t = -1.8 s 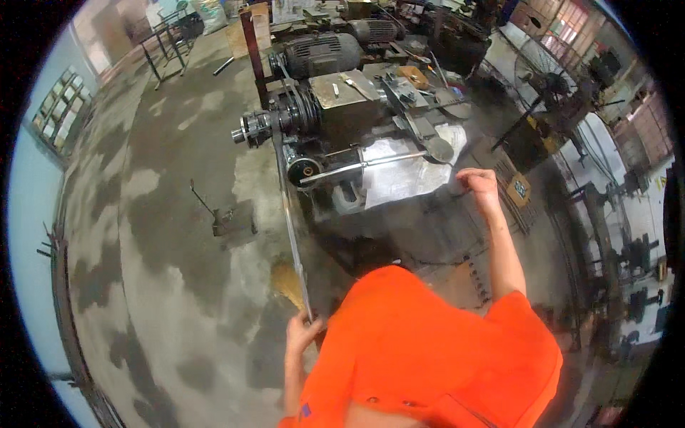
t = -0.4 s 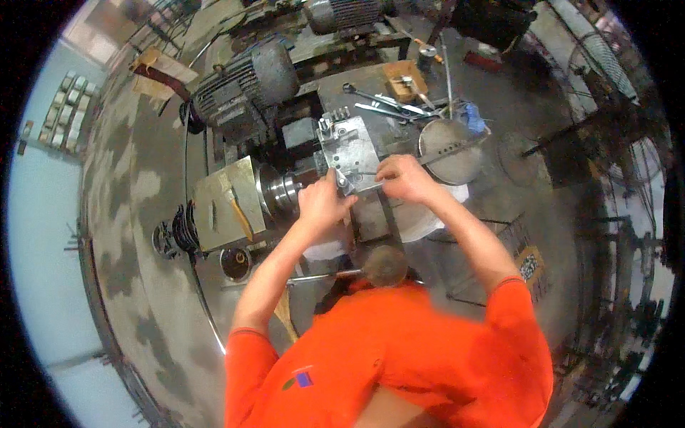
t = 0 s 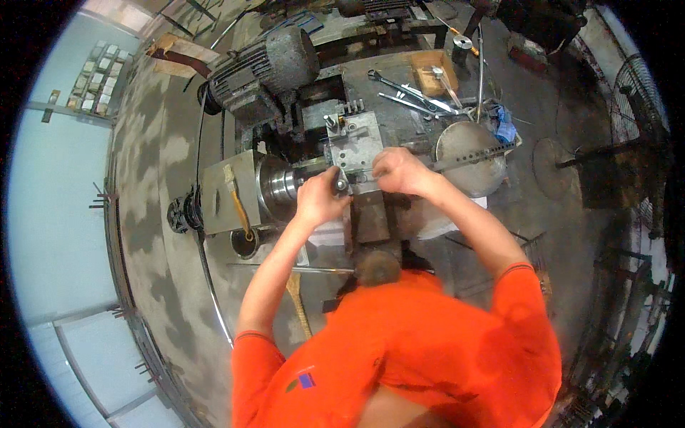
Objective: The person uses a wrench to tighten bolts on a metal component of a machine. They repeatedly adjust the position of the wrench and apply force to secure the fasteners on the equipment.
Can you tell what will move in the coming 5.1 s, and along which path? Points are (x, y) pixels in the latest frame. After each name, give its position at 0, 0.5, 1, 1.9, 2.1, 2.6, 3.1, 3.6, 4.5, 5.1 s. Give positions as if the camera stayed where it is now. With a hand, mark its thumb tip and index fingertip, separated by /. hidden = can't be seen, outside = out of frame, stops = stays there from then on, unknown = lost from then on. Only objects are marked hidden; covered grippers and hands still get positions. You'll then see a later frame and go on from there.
left hand: (349, 199)/(338, 172) (348, 199)/(339, 171) (346, 192)/(338, 182) (349, 199)/(334, 172) (346, 199)/(337, 170) (345, 199)/(338, 169) (341, 200)/(339, 172) (334, 178)/(340, 172) stops
right hand: (383, 182)/(377, 174) (385, 180)/(380, 173) (383, 178)/(379, 175) (383, 178)/(379, 175) (383, 176)/(379, 174) (377, 177)/(373, 175) (374, 181)/(370, 176) (380, 183)/(377, 175) (380, 200)/(372, 191) (381, 197)/(368, 195)

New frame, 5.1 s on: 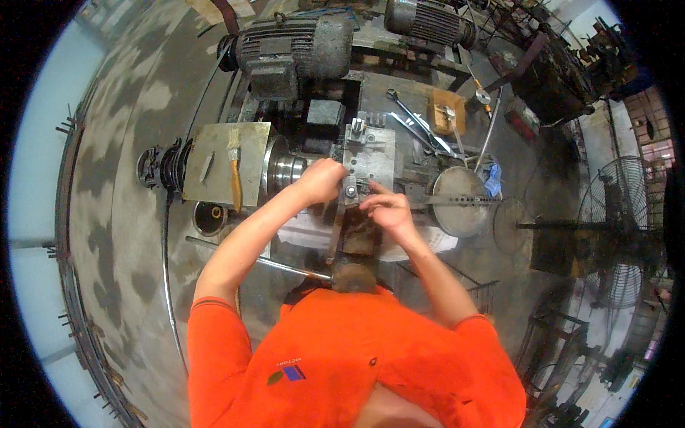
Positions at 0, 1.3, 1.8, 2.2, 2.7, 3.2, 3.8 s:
right hand: (375, 213)/(363, 206) (368, 206)/(363, 190) (368, 223)/(358, 210) (366, 222)/(353, 208) (366, 224)/(353, 208) (372, 210)/(364, 193) (374, 210)/(369, 194)

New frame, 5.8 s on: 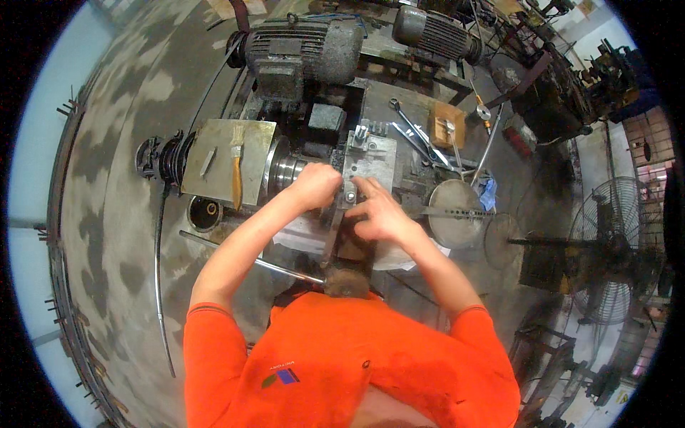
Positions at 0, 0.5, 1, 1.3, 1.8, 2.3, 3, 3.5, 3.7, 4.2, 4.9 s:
chrome cross-slide lever with collar: (255, 261) (255, 261) (255, 261) (255, 261) (255, 261) (243, 256) (241, 255) (239, 254) (239, 253) (238, 251) (235, 246)
steel feed lever on large disc: (489, 144) (489, 144) (489, 144) (489, 144) (487, 146) (498, 153) (519, 205) (508, 237) (509, 244) (493, 282) (476, 296)
steel tool slide block with clamps: (370, 165) (370, 165) (370, 165) (370, 165) (370, 165) (370, 165) (380, 173) (352, 178) (354, 175) (352, 169) (353, 167)
left hand: (328, 191)/(330, 187) (333, 190)/(329, 187) (331, 191)/(328, 186) (312, 224)/(317, 205) (230, 274)/(227, 265) (224, 246)/(227, 248) (222, 234)/(228, 235) (224, 232)/(228, 228) (227, 232)/(231, 228) (223, 231)/(229, 228) (224, 225)/(229, 225)
right hand: (362, 228)/(349, 211) (370, 220)/(361, 200) (375, 217)/(365, 197) (467, 186)/(466, 168) (482, 173)/(476, 154) (487, 179)/(485, 164) (493, 215)/(499, 206) (505, 244)/(512, 235) (504, 250)/(512, 242) (488, 288)/(495, 284) (468, 304)/(477, 302)

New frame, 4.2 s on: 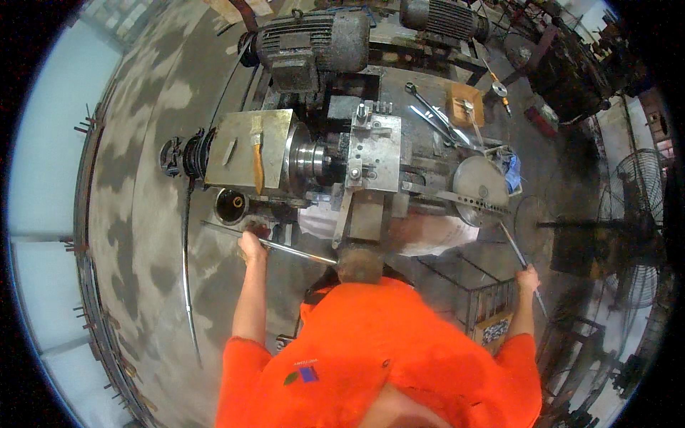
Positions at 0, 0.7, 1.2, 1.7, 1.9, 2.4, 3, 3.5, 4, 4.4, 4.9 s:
steel feed lever on large disc: (523, 264) (507, 279) (496, 283) (496, 283) (496, 282) (498, 283) (492, 282) (497, 279) (499, 280) (501, 289) (502, 286)
left hand: (250, 225)/(256, 221) (251, 219)/(256, 218) (251, 219)/(256, 219) (247, 237)/(251, 239) (254, 222)/(256, 217) (286, 197)/(284, 199) (277, 195)/(281, 202) (289, 203)/(297, 208) (299, 213)/(301, 219) (229, 229)/(227, 223) (246, 220)/(237, 218)
right hand: (519, 271)/(525, 267) (499, 288)/(509, 287) (490, 294)/(498, 293) (488, 295)/(497, 296) (489, 295)/(497, 296) (488, 294)/(496, 294) (484, 294)/(492, 294) (491, 292)/(497, 291) (493, 290)/(500, 292) (494, 303)/(500, 302) (497, 300)/(502, 302)

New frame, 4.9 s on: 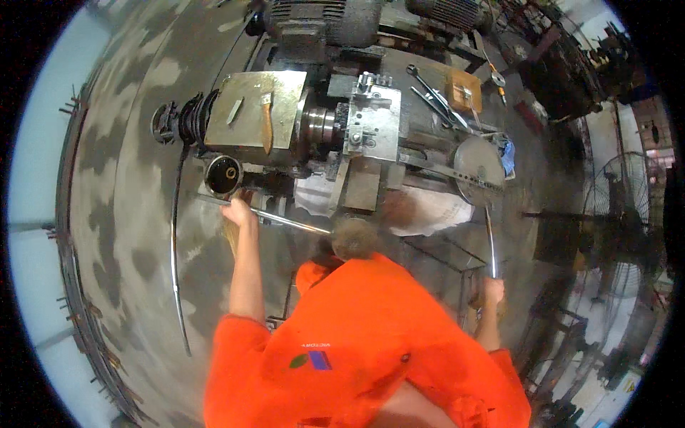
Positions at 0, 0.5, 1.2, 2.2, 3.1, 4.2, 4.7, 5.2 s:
steel feed lever on large disc: (493, 266) (489, 268) (483, 268) (479, 272) (479, 271) (479, 262) (487, 259) (485, 255)
right hand: (487, 280)/(492, 283) (482, 281)/(486, 284) (475, 282)/(481, 286) (468, 286)/(473, 289) (468, 284)/(470, 289) (475, 290)/(482, 288) (471, 283)/(475, 284) (469, 283)/(473, 283)

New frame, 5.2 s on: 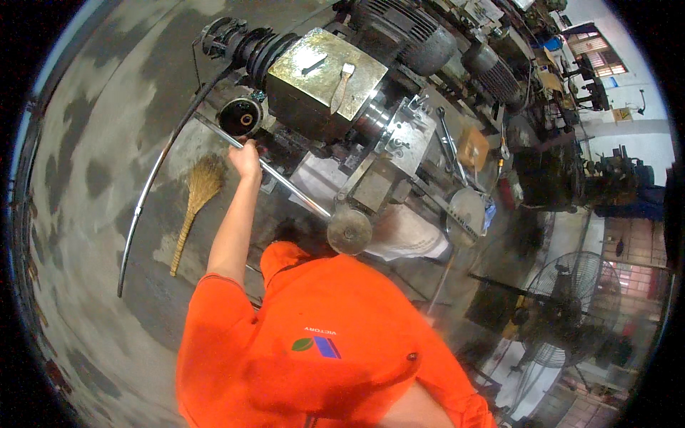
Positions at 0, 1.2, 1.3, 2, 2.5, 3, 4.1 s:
left hand: (252, 139)/(246, 136) (338, 188)/(338, 164) (338, 190)/(338, 165) (339, 189)/(336, 165) (339, 191)/(338, 167) (328, 171)/(332, 164) (328, 162)/(332, 159)

